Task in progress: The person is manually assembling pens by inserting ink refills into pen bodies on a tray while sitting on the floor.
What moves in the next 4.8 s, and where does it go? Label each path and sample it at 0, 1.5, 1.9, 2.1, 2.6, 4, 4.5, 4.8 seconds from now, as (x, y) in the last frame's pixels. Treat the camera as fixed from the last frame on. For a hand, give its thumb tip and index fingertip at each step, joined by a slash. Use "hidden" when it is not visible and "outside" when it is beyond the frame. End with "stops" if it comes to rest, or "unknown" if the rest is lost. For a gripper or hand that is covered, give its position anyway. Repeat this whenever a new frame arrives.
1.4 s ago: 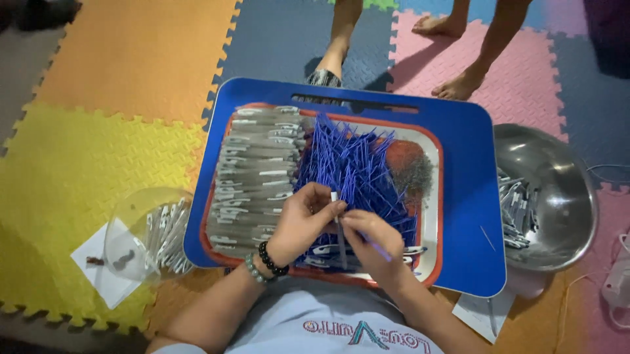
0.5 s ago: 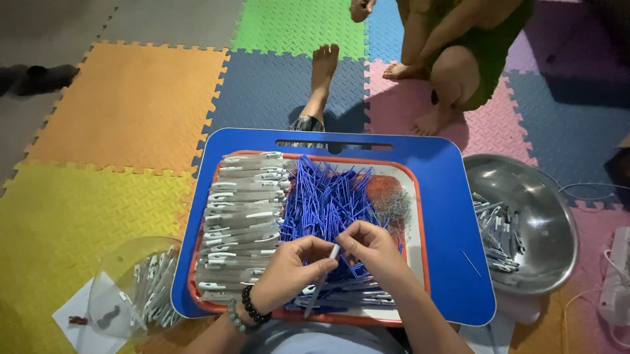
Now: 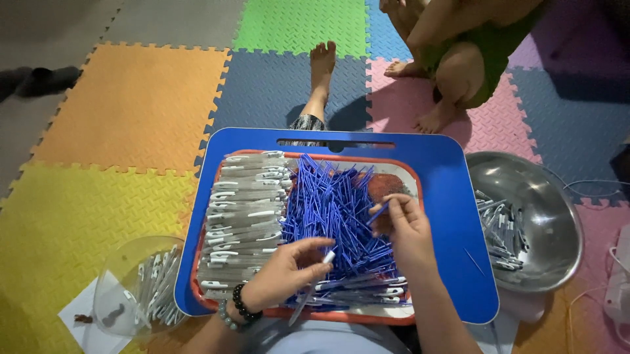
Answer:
clear pen barrel with white clip: (312, 288) (318, 304) (315, 303) (306, 276) hidden hidden hidden hidden
clear pen barrel with white clip: hidden hidden hidden hidden hidden (333, 249) (329, 264) (323, 257)
blue ink refill: (380, 210) (344, 245) (343, 249) (373, 224) (428, 194) (413, 214) (362, 242) (357, 243)
left hand: (327, 270)/(335, 243) (330, 263)/(339, 262) (326, 264)/(332, 272) (297, 244)/(309, 230) (226, 197)/(223, 192) (324, 264)/(328, 258) (323, 264)/(321, 239) (315, 245)/(318, 218)
right hand: (394, 202)/(385, 198) (350, 238)/(334, 237) (352, 237)/(341, 238) (380, 220)/(372, 219) (422, 197)/(420, 195) (411, 214)/(410, 212) (359, 248)/(355, 245) (355, 249)/(351, 244)

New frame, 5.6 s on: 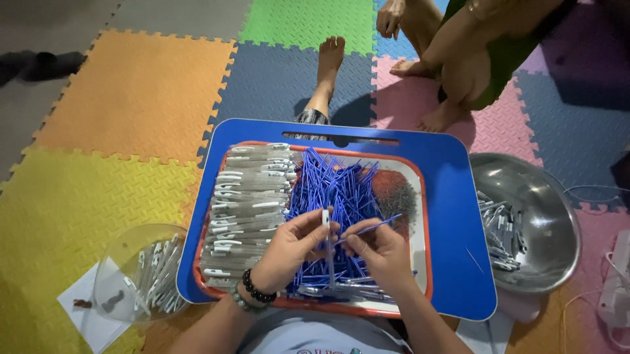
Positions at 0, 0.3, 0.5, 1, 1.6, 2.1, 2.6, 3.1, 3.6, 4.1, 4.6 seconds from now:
clear pen barrel with white clip: (329, 248) (330, 237) (331, 238) (332, 238) (330, 242) (331, 245) (322, 240) (322, 261) (316, 273) (302, 266) (301, 272)
blue ink refill: (368, 229) (376, 217) (373, 221) (369, 225) (365, 249) (367, 234) (371, 216) (363, 217) (357, 218) (384, 201) (347, 217)
left hand: (326, 230)/(333, 213) (325, 215)/(329, 196) (327, 217)/(331, 197) (331, 222)/(329, 201) (329, 220)/(327, 207) (327, 224)/(326, 207) (320, 215)/(316, 205) (335, 245)/(332, 232) (330, 253)/(336, 249) (313, 243)/(323, 223) (319, 235)/(328, 229)
right hand: (349, 241)/(349, 234) (350, 224)/(356, 219) (344, 226)/(352, 221) (335, 225)/(344, 224) (329, 230)/(336, 233) (336, 235)/(347, 227) (342, 227)/(357, 200) (341, 222)/(339, 226) (379, 195)/(371, 195) (401, 186)/(396, 187) (352, 210)/(343, 214)

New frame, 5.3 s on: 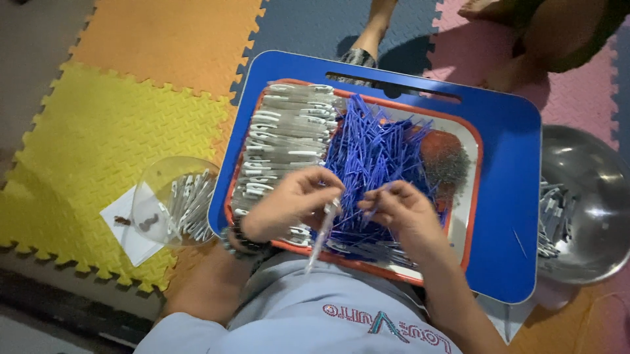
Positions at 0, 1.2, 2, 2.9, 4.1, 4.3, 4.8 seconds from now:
clear pen barrel with white clip: hidden (352, 253) (346, 218) (351, 209) (356, 215) (346, 210) (352, 234)
blue ink refill: (377, 201) (459, 182) (408, 201) (409, 203) (384, 222) (387, 217) (394, 205)
left hand: (336, 191)/(340, 187) (327, 253)/(334, 243) (335, 185)/(342, 181) (350, 209)/(357, 179) (355, 215)/(360, 186) (347, 208)/(347, 175) (353, 236)/(370, 207)
right hand: (384, 190)/(383, 190) (478, 173)/(459, 181) (377, 208)/(381, 201) (373, 211)/(381, 198) (360, 211)/(368, 206) (373, 217)/(398, 166) (376, 198)/(374, 198)

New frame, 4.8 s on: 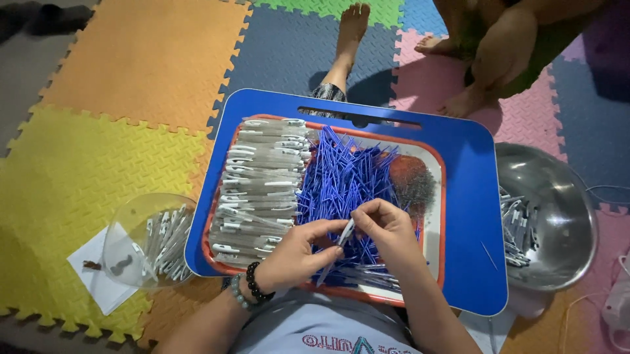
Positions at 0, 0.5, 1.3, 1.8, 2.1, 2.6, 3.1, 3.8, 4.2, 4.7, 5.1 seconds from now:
clear pen barrel with white clip: (336, 253) (322, 251) (337, 257) (339, 267) (338, 272) (325, 274) (319, 273) (241, 203) hidden hidden hidden
blue ink refill: (373, 222) (379, 211) (369, 225) (364, 233) (365, 228) (366, 224) (370, 223) hidden hidden hidden hidden
left hand: (337, 255)/(351, 226) (324, 250)/(337, 219) (343, 239)/(351, 225) (350, 244)/(356, 250) (348, 249)/(355, 249) (336, 249)/(340, 250) (330, 249)/(337, 246) (246, 214)/(244, 194) (255, 232)/(271, 213) (252, 226)/(266, 206) (269, 220)/(279, 213)
right hand: (357, 217)/(355, 216) (382, 199)/(378, 199) (357, 207)/(333, 202) (372, 218)/(353, 219) (373, 221)/(355, 222) (368, 222)/(363, 220) (374, 219)/(369, 217) (326, 266)/(327, 256) (324, 258)/(323, 252) (329, 261)/(324, 254) (331, 258)/(331, 246)

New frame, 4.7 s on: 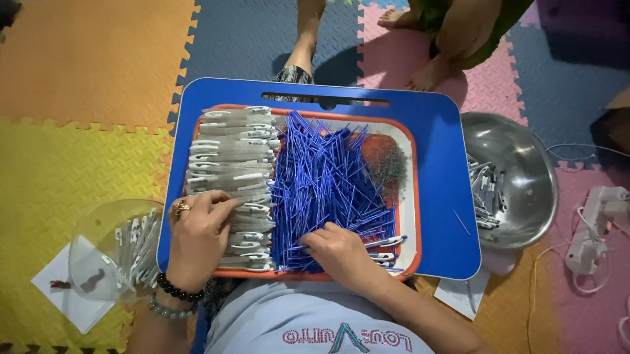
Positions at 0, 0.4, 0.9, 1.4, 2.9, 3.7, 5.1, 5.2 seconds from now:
clear pen barrel with white clip: hidden hidden hidden hidden (325, 201) (327, 225) stops
left hand: (226, 223)/(239, 201) (244, 215)/(253, 207) (314, 272)/(321, 262) (329, 267)/(333, 261) (312, 221)/(309, 179) (298, 239)/(305, 231) (328, 226)/(328, 200) (326, 223)/(326, 197)
right hand: (310, 249)/(304, 243) (311, 246)/(310, 234) (302, 242)/(294, 221) (384, 208)/(389, 197) (334, 214)/(333, 201) (350, 227)/(351, 215) (347, 207)/(348, 202) (346, 209)/(349, 205)

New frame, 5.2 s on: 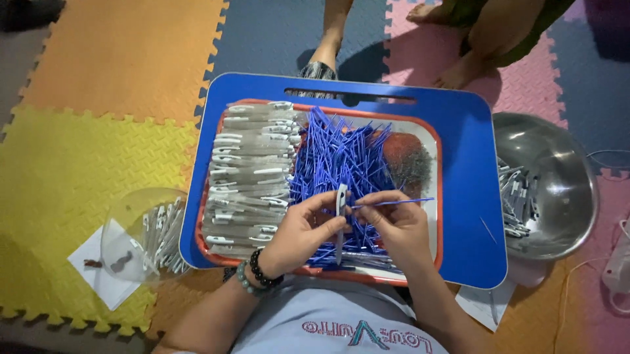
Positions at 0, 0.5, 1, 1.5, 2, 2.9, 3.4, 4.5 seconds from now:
clear pen barrel with white clip: (341, 223) (341, 223) (343, 220) (321, 215) (334, 238) (334, 244) (328, 252) (350, 248)
blue ink refill: (394, 203) (388, 206) (387, 213) (373, 189) hidden hidden (388, 199) hidden
left hand: (343, 220)/(345, 194) (344, 219)/(344, 191) (345, 220)/(342, 197) (323, 215)/(323, 189) (339, 239)/(350, 217) (337, 245)/(350, 227) (332, 255)/(346, 236) (362, 218)/(363, 223)
right hand: (364, 207)/(367, 204) (353, 212)/(359, 207) (352, 213)/(362, 206) (349, 210)/(364, 165) (356, 209)/(356, 211) (365, 205)/(366, 211) (396, 186)/(395, 194) (367, 204)/(359, 218)

